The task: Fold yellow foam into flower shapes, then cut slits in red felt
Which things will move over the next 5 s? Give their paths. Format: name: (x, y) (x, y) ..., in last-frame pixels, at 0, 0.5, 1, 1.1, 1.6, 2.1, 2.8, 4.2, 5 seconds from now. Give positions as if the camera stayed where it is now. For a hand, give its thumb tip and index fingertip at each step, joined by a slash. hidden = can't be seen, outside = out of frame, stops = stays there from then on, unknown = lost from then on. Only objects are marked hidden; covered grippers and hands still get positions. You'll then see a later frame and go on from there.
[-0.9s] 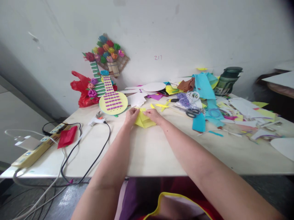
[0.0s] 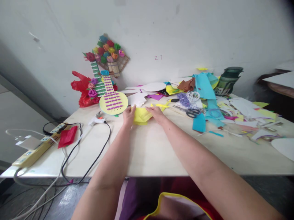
folded yellow craft sheet: (142, 114) (138, 109) (142, 113) (143, 113) (142, 111) (143, 113) (144, 115) (142, 116) (143, 118)
left hand: (135, 106)/(133, 113) (127, 105)/(129, 113) (139, 108)/(138, 113) (140, 109)/(138, 114) (140, 108)/(139, 113) (140, 111)/(139, 113) (140, 114)/(138, 114) (138, 112)/(138, 111) (140, 112)/(139, 114)
right hand: (145, 107)/(146, 111) (138, 113)/(139, 114) (144, 112)/(147, 114) (144, 110)/(146, 113) (143, 109)/(149, 113) (146, 109)/(150, 112) (147, 112)/(146, 111) (146, 110)/(146, 112) (144, 113)/(144, 111)

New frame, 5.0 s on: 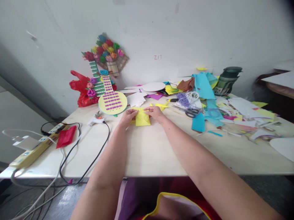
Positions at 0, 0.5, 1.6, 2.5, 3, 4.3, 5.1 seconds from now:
right hand: (144, 112)/(143, 111) (143, 113)/(144, 112) (142, 113)/(145, 114) (142, 112)/(145, 114) (142, 113)/(145, 115) (143, 109)/(147, 113) (147, 107)/(147, 110)

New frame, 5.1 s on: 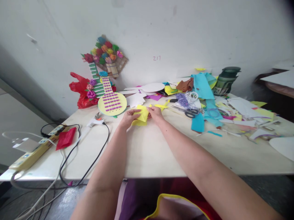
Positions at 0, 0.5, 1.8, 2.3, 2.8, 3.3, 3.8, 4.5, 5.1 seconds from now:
left hand: (141, 115)/(141, 111) (140, 115)/(140, 112) (139, 115)/(139, 112) (138, 115)/(139, 113) (139, 115)/(138, 112) (139, 115)/(138, 111) (140, 116)/(140, 112) (139, 113)/(138, 115) (140, 114)/(138, 117)
right hand: (146, 108)/(146, 111) (145, 110)/(145, 109) (144, 114)/(140, 111) (145, 114)/(141, 113) (142, 114)/(141, 113) (147, 109)/(143, 111) (141, 112)/(144, 115) (142, 113)/(144, 115) (144, 109)/(144, 114)

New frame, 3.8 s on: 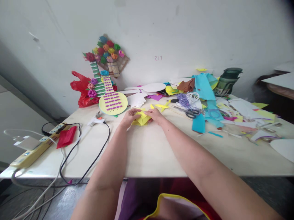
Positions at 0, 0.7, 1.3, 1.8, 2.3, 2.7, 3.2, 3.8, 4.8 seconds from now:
folded yellow craft sheet: (143, 119) (142, 118) (143, 117) (143, 119) (143, 119) (142, 119) (142, 116) (141, 109) (144, 110)
left hand: (141, 116)/(141, 112) (140, 113)/(139, 115) (141, 114)/(139, 116) (141, 114)/(139, 116) (142, 115)/(140, 117) (142, 115)/(140, 116) (142, 114)/(140, 116) (140, 108)/(140, 110) (142, 111)/(142, 111)

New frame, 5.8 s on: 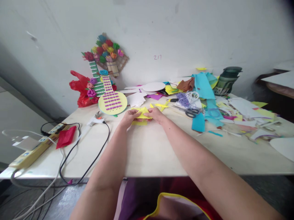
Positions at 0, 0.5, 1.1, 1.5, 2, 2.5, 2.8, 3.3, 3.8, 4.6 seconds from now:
right hand: (142, 114)/(145, 115) (142, 114)/(145, 114) (142, 113)/(143, 112) (143, 112)/(143, 111) (145, 112)/(143, 112) (145, 108)/(143, 111) (143, 111)/(145, 114) (141, 114)/(145, 116) stops

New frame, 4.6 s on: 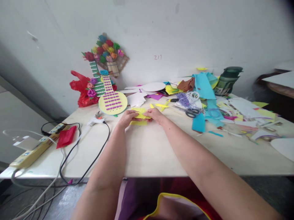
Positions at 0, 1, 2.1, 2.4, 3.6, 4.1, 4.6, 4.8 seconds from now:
right hand: (141, 114)/(144, 115) (141, 114)/(144, 115) (142, 109)/(143, 114) (144, 107)/(144, 113) (140, 115)/(142, 116) stops

